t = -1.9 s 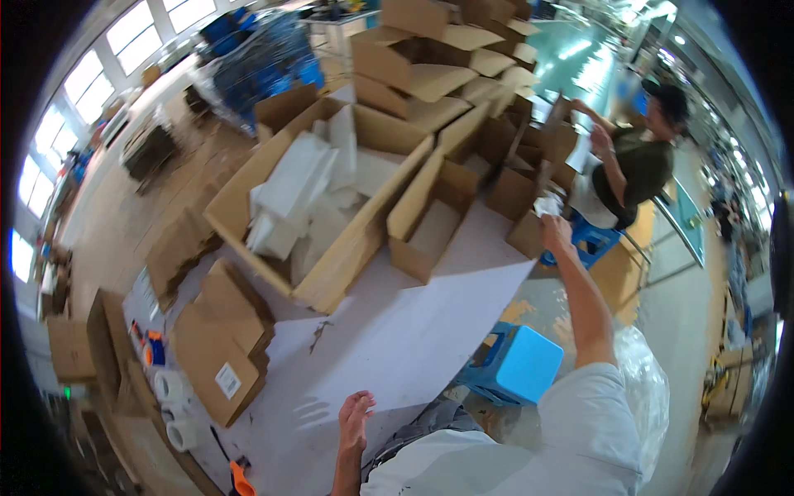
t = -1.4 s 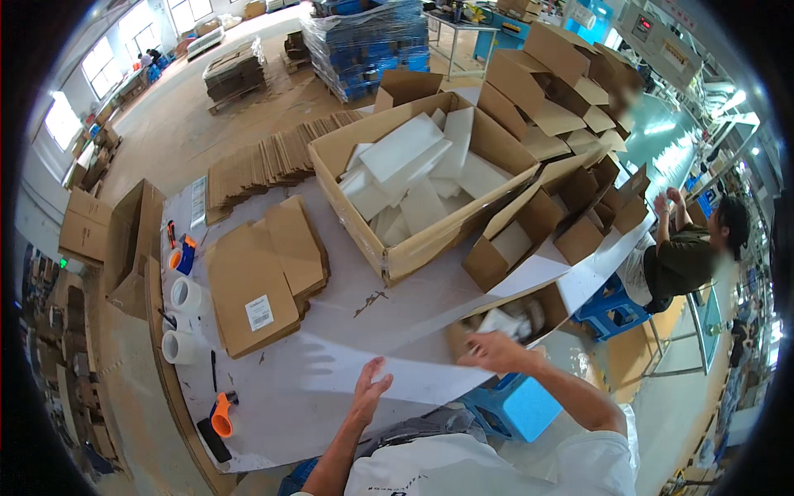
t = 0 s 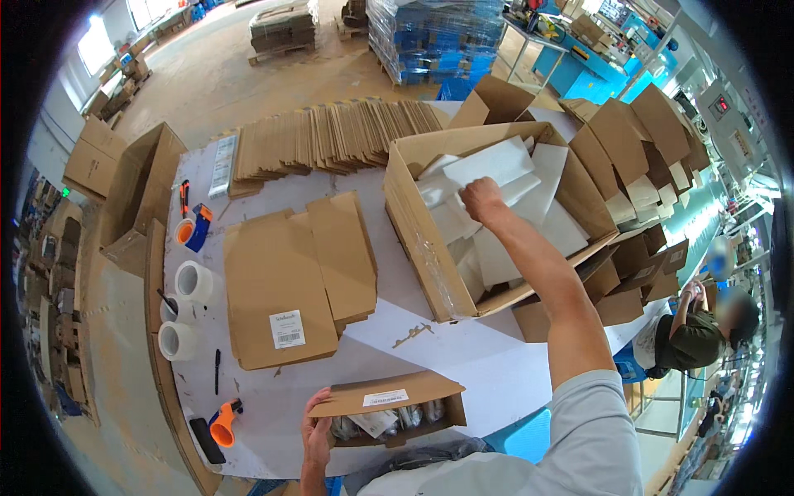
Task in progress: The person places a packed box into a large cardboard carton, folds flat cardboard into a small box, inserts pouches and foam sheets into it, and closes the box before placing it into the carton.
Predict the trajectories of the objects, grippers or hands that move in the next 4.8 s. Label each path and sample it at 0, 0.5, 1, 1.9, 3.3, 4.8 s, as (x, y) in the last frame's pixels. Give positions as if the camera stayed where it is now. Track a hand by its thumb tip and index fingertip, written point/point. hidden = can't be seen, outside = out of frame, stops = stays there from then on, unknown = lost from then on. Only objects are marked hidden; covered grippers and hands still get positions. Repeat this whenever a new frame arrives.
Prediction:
small labeled cardboard box with pouches: (387, 410) (389, 412) (392, 409) (392, 406) (393, 395) (370, 401)
white foam sheet: (490, 165) (489, 168) (526, 132) (383, 424) (405, 417) hidden
left hand: (328, 413)/(325, 395) (328, 415)/(323, 396) (317, 402)/(321, 385) (318, 393)/(329, 380) (354, 403)/(323, 375) (352, 443)/(334, 431)
right hand: (469, 206)/(465, 196) (451, 215)/(447, 201) (558, 188)/(558, 170) (444, 423)/(439, 405) (395, 446)/(382, 425) (406, 435)/(390, 391)

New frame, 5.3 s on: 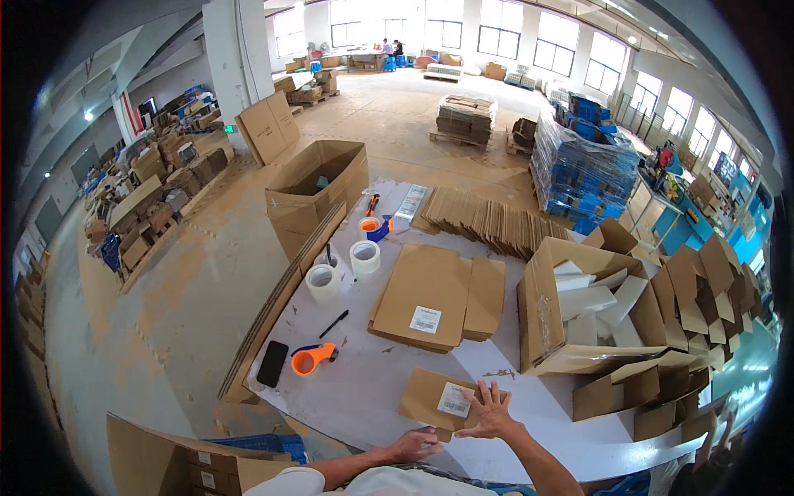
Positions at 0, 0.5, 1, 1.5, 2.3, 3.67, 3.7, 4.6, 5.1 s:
small labeled cardboard box with pouches: (452, 402) (453, 403) (449, 396) (446, 406) (451, 405) (452, 400) (453, 401) (445, 399) (469, 396)
left hand: (438, 448)/(440, 441) (428, 432)/(435, 414) (421, 414)/(435, 388) (412, 420)/(427, 402) (409, 420)/(436, 402) (465, 435)/(499, 424) (465, 434)/(499, 424) (455, 412)/(475, 396) (460, 397)/(480, 379)
right hand: (458, 439)/(464, 392) (461, 434)/(463, 393) (467, 429)/(464, 391) (470, 439)/(466, 413) (475, 439)/(476, 406) (476, 436)/(496, 420) (477, 436)/(495, 420) (489, 435)/(499, 424) (459, 421)/(461, 413)

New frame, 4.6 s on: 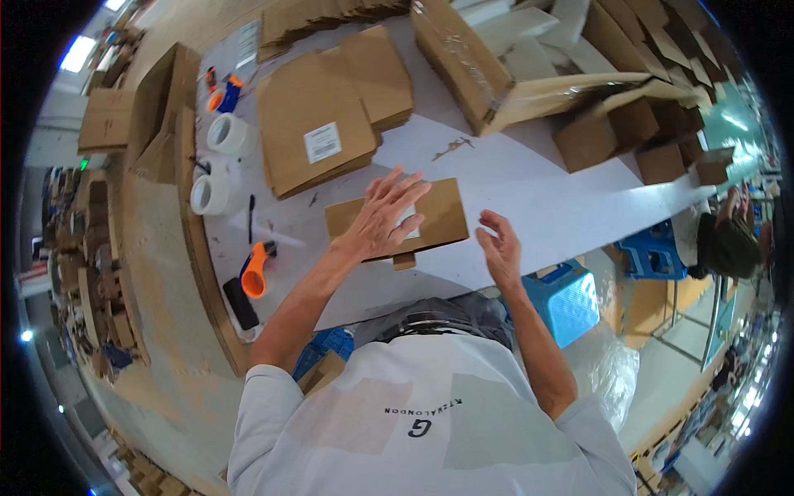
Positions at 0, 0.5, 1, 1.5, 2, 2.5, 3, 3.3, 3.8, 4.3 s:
small labeled cardboard box with pouches: (398, 221) (425, 198) (436, 197) (430, 197) (423, 202) (430, 199) stops
left hand: (419, 229)/(431, 196) (418, 204)/(426, 171) (417, 202)/(424, 172) (410, 199)/(419, 171) (401, 214)/(402, 182) (414, 205)/(411, 174) (427, 220)/(419, 176) (441, 216)/(426, 165) stops
right hand: (478, 233)/(483, 214) (432, 235)/(428, 226) (425, 237)/(429, 232) (477, 274)/(477, 257) (432, 248)/(431, 237) (439, 238)/(441, 238) (441, 232)/(445, 235) (439, 231)/(444, 235) (439, 231)/(445, 234) (437, 226)/(446, 229)

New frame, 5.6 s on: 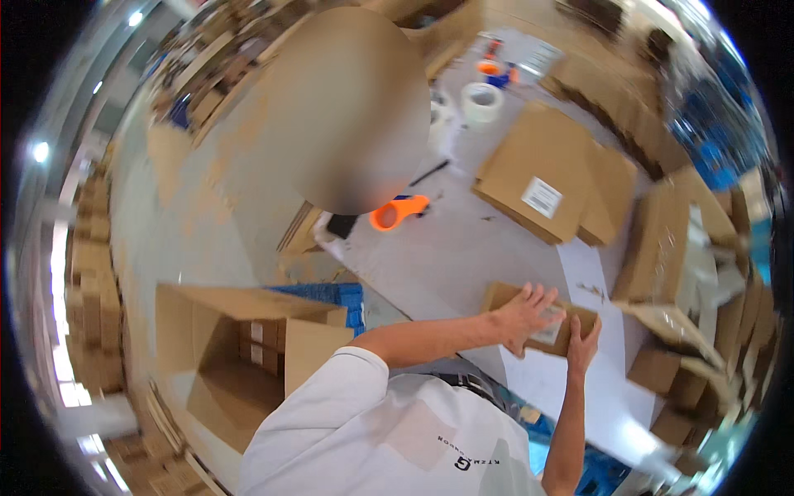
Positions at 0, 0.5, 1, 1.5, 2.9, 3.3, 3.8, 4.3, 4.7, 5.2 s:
small labeled cardboard box with pouches: (541, 320) (502, 318) (273, 379) (251, 372) (313, 352) hidden hidden hidden hidden hidden
left hand: (520, 353)/(563, 311) (489, 357)/(518, 311) (308, 416)/(253, 393) (253, 364)/(233, 370) (328, 367)/(334, 365) (254, 329)/(257, 330) (453, 338)/(455, 332) (480, 327)/(473, 321) (490, 304)/(484, 296) (513, 230)/(525, 197)
right hand: (578, 319)/(597, 313) (542, 302)/(553, 283) (508, 304)/(511, 280) (477, 327)/(468, 284) (469, 332)/(473, 281) (438, 337)/(446, 285) (453, 347)/(460, 329) (569, 382)/(573, 376) (588, 349)/(591, 338) (599, 255)/(608, 248)

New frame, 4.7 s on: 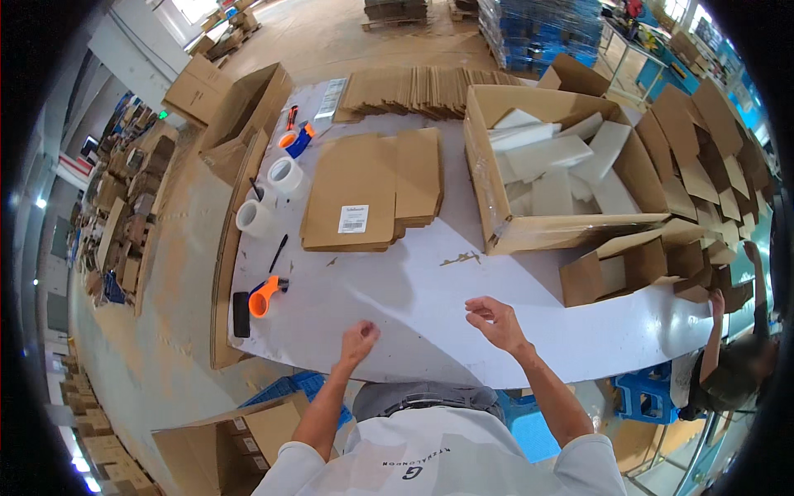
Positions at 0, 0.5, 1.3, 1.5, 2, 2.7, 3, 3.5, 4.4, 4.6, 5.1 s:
foldable labeled cardboard box: (372, 186) (372, 186) (359, 171) (359, 228) (381, 330) (381, 328) (391, 328) (383, 339) (396, 337) (395, 341) (392, 343)
left hand: (376, 330)/(371, 327) (349, 263)/(340, 231) (291, 230)/(280, 214) (269, 224)/(282, 213) (288, 296)/(321, 302) (315, 279)/(321, 279) (312, 276)/(326, 281) (313, 276)/(338, 278) (348, 312)/(357, 311) (349, 314)/(359, 305) (356, 338)/(363, 320)
right hand: (469, 316)/(468, 304) (429, 231)/(440, 218) (431, 208)/(424, 205) (455, 278)/(446, 273) (454, 296)/(480, 271) (453, 280)/(452, 283) (436, 275)/(440, 279) (416, 319)/(423, 281) (433, 317)/(431, 314) (436, 315)/(434, 309) (423, 338)/(426, 323)

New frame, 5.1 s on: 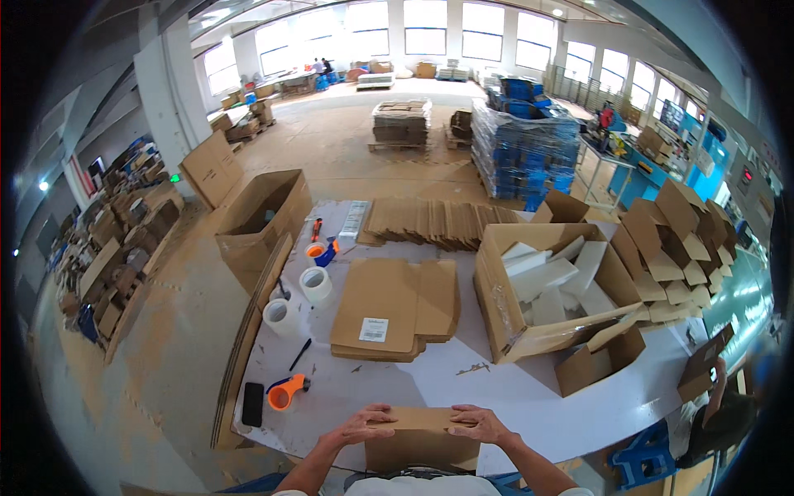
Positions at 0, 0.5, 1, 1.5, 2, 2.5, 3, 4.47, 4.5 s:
foldable labeled cardboard box: (422, 438) (421, 440) (398, 399) (392, 404) (427, 417) (431, 413) (429, 419) (420, 413) (420, 413)
white foam sheet: (543, 278) (543, 278) (543, 278) (543, 278) (543, 278) (545, 275) (539, 234) (431, 407) (428, 405)
left hand: (391, 432)/(393, 419) (390, 441)/(396, 429) (338, 402)/(332, 375) (323, 384)/(340, 383) (369, 404)/(368, 385) (383, 406)/(385, 399) (378, 407)/(383, 399) (381, 418)/(378, 391) (376, 419)/(375, 397)
right hand: (452, 431)/(451, 420) (454, 435)/(454, 427) (462, 424)/(474, 401) (459, 405)/(454, 381) (533, 329)/(535, 315) (519, 298)/(530, 280) (572, 248)/(564, 240) (509, 410)/(505, 412) (501, 408)/(500, 407)

